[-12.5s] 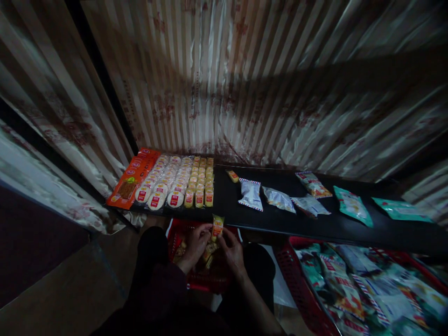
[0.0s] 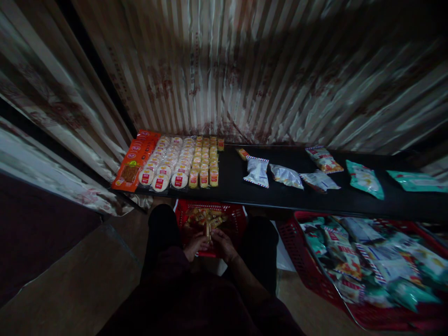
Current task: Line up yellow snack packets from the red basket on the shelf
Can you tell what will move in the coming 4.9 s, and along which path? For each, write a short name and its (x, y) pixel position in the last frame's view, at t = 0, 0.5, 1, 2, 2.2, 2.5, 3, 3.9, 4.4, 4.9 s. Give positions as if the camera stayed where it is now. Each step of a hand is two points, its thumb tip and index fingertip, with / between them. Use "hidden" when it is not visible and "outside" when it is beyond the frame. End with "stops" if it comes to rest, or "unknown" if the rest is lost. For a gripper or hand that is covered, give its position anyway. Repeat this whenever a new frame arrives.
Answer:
yellow snack packet with red label: (208, 231) (206, 231) (201, 232) (206, 229) (208, 230) (210, 230) (209, 230) (217, 225) (223, 216) (229, 206)
left hand: (210, 237)/(210, 235) (206, 237)/(208, 233) (201, 237)/(204, 231) (206, 234)/(203, 229) (205, 235)/(204, 230) (205, 235)/(204, 230) (206, 236)/(206, 232) (210, 228)/(212, 225) (215, 224)/(218, 217) (221, 213)/(225, 207)
right hand: (212, 233)/(213, 233) (212, 233)/(212, 230) (210, 235)/(209, 231) (208, 236)/(208, 232) (208, 236)/(208, 232) (209, 236)/(207, 232) (210, 236)/(208, 232) (217, 229)/(217, 225) (223, 223)/(223, 218) (229, 213)/(229, 207)

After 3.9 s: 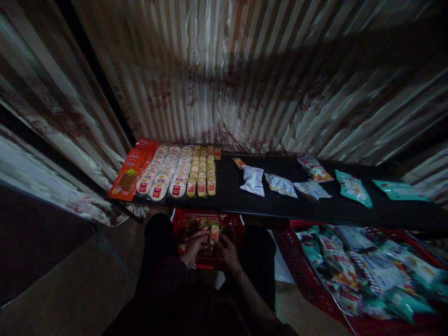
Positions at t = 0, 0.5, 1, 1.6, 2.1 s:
yellow snack packet with red label: (214, 234) (220, 225) (226, 215) (229, 201) (229, 189)
left hand: (208, 238)/(210, 234) (212, 233)/(215, 226) (218, 222)/(222, 216) (221, 210)/(225, 203) (226, 198)/(227, 191)
right hand: (215, 239)/(214, 234) (221, 233)/(221, 227) (226, 222)/(227, 216) (230, 208)/(230, 204) (230, 196)/(230, 192)

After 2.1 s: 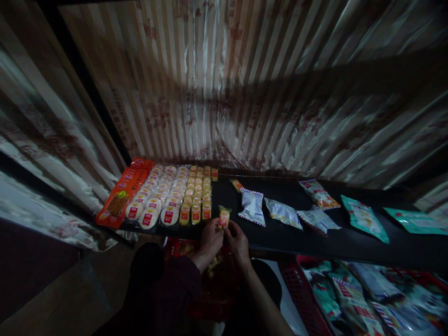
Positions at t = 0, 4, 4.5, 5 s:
yellow snack packet with red label: (224, 217) (216, 182) stops
left hand: (221, 230)/(223, 220) (227, 193)/(227, 184) (235, 198)/(235, 188) (230, 220)/(232, 212)

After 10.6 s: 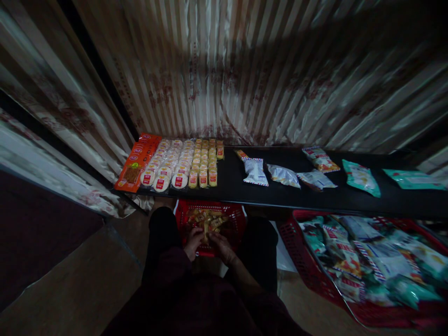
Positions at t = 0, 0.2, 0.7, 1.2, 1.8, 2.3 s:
yellow snack packet with red label: (206, 231) (209, 230) (211, 229) (218, 223) (227, 209) (230, 193)
left hand: (204, 234)/(203, 231) (208, 234)/(207, 231) (209, 236)/(210, 231) (213, 231)/(215, 227) (219, 219)/(223, 214) (224, 204)/(229, 198)
right hand: (209, 235)/(207, 232) (209, 235)/(206, 233) (214, 233)/(212, 227) (220, 229)/(220, 222) (229, 218)/(229, 211) (233, 201)/(233, 196)

